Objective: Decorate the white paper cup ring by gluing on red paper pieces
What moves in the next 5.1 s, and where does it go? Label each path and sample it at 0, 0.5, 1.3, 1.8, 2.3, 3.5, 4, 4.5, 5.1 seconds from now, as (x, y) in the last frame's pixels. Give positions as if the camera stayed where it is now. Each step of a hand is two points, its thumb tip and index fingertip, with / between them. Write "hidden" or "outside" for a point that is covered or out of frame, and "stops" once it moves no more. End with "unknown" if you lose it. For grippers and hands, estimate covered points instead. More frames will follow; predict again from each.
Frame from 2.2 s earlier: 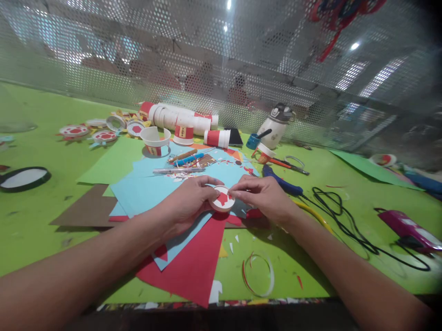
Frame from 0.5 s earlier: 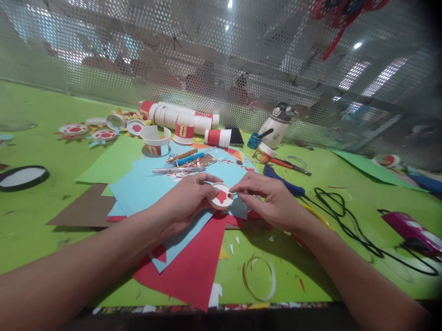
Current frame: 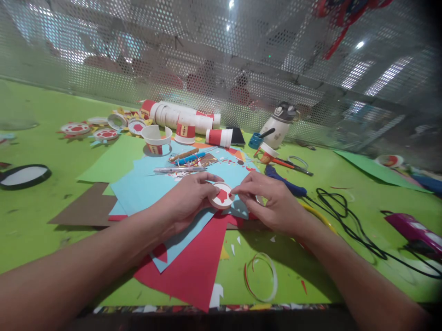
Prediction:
right hand: (245, 197)/(230, 196) (243, 201)/(229, 203) (269, 176)/(267, 181) (266, 204)/(262, 207) (259, 204)/(259, 210) (260, 205)/(260, 207) (248, 244)/(253, 249) (255, 236)/(257, 246) (253, 242)/(256, 252)

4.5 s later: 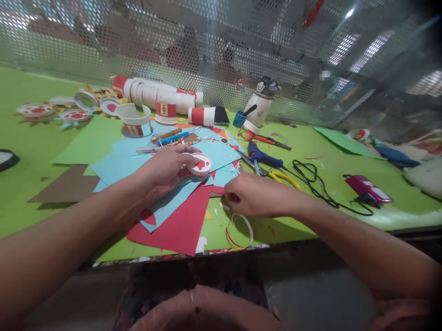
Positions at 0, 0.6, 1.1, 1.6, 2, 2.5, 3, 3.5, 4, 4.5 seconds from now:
left hand: (202, 163)/(201, 154) (202, 165)/(202, 156) (203, 164)/(203, 156) (201, 163)/(201, 156) (202, 164)/(202, 156) (201, 165)/(203, 157) (203, 163)/(202, 157) (207, 167)/(205, 157) (210, 168)/(207, 158) (210, 169)/(207, 158)
right hand: (234, 201)/(236, 208) (233, 206)/(236, 213) (234, 202)/(237, 211) (226, 220)/(229, 224) (229, 215)/(231, 224) (232, 224)/(234, 232) (228, 229)/(229, 236) (228, 168)/(226, 174) (226, 172)/(228, 182) (229, 172)/(227, 175)

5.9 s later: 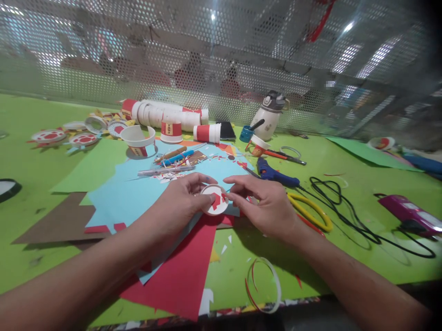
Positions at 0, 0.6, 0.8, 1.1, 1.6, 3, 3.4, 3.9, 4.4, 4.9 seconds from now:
right hand: (228, 194)/(223, 184) (227, 199)/(224, 202) (227, 199)/(224, 203) (229, 199)/(225, 203) (233, 196)/(229, 200) (231, 199)/(225, 203) (230, 201)/(224, 204) stops

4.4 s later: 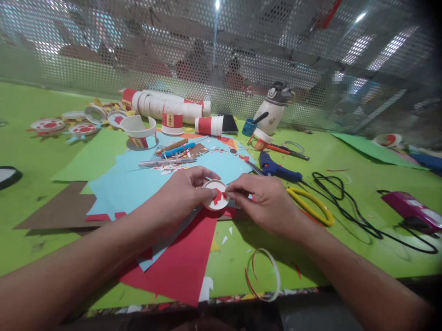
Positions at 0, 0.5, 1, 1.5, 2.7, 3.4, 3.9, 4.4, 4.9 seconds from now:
thin small stick: hidden hidden hidden hidden (228, 192) (233, 183) hidden hidden hidden
left hand: (223, 198)/(222, 181) (224, 198)/(222, 183) (223, 198)/(221, 183) (223, 199)/(221, 182) (223, 196)/(220, 180) (222, 190)/(218, 173) (229, 185)/(220, 170) (228, 189)/(219, 172) (230, 193)/(221, 170)
right hand: (230, 194)/(226, 197) (229, 195)/(226, 198) (230, 194)/(225, 198) (232, 194)/(226, 199) (233, 193)/(229, 197) (246, 184)/(234, 184) (228, 191)/(227, 197) (227, 191)/(227, 197) (224, 194)/(225, 199)

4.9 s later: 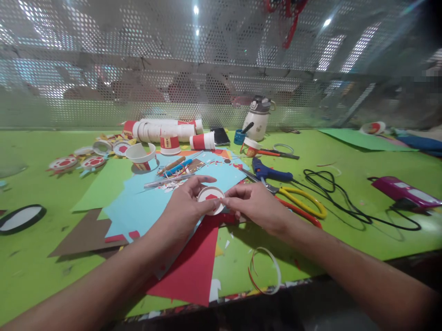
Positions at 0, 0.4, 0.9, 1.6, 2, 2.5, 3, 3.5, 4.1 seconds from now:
left hand: (225, 201)/(216, 181) (224, 202)/(218, 184) (224, 200)/(220, 188) (225, 204)/(219, 190) (224, 203)/(221, 189) (224, 203)/(220, 190) (226, 205)/(220, 193) (226, 207)/(221, 194) (225, 209)/(221, 197)

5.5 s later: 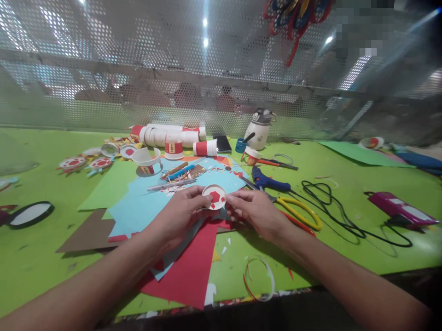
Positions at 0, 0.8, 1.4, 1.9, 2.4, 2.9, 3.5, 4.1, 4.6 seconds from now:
left hand: (219, 198)/(218, 197) (216, 201)/(217, 202) (213, 198)/(215, 197) (213, 197)/(214, 198) (213, 197)/(213, 198) (216, 200)/(217, 199) (216, 199)/(218, 197) (210, 195)/(211, 193) (210, 195)/(211, 191)
right hand: (224, 195)/(224, 204) (232, 193)/(242, 205) (230, 196)/(236, 207) (230, 200)/(235, 200) (229, 201)/(228, 198) (231, 196)/(234, 198) (230, 198)/(230, 193) (228, 213)/(227, 209) (221, 206)/(220, 198)

